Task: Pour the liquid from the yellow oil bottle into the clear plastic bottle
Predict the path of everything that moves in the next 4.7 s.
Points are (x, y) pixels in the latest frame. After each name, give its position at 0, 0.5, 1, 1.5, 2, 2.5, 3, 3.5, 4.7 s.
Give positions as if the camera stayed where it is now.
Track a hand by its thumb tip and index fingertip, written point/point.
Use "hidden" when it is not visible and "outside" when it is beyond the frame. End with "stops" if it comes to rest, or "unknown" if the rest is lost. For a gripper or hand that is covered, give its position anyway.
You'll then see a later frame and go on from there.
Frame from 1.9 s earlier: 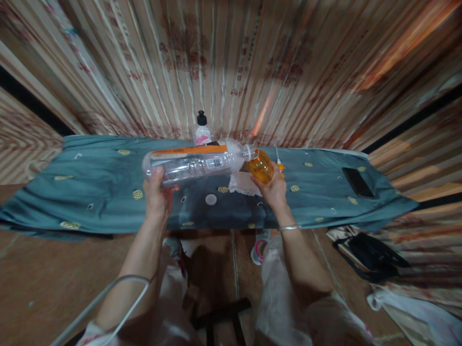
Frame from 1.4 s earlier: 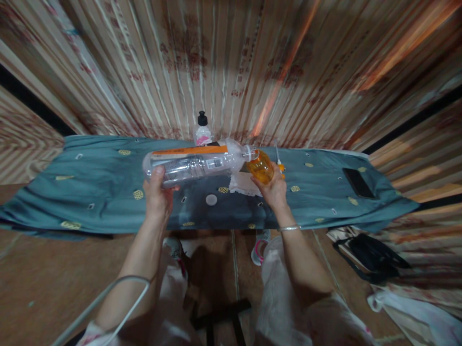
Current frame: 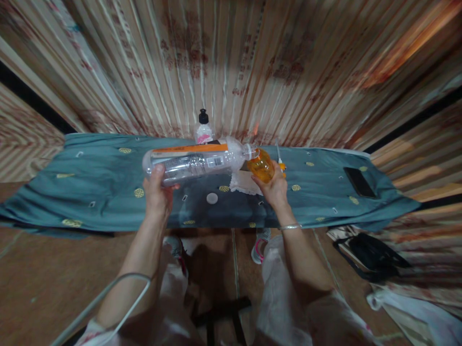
left hand: (161, 163)/(166, 161) (160, 163)/(165, 156) (164, 164)/(166, 155) (165, 163)/(165, 154) (167, 161)/(165, 149) stops

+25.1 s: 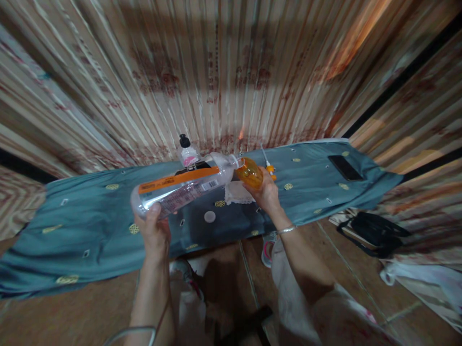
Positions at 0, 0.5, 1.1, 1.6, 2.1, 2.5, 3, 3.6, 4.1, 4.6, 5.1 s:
left hand: (161, 201)/(144, 179) (161, 202)/(151, 183) (162, 202)/(151, 187) (162, 202)/(152, 188) (163, 204)/(152, 189) (168, 209)/(157, 192) (170, 217)/(148, 194) (175, 221)/(144, 195) stops

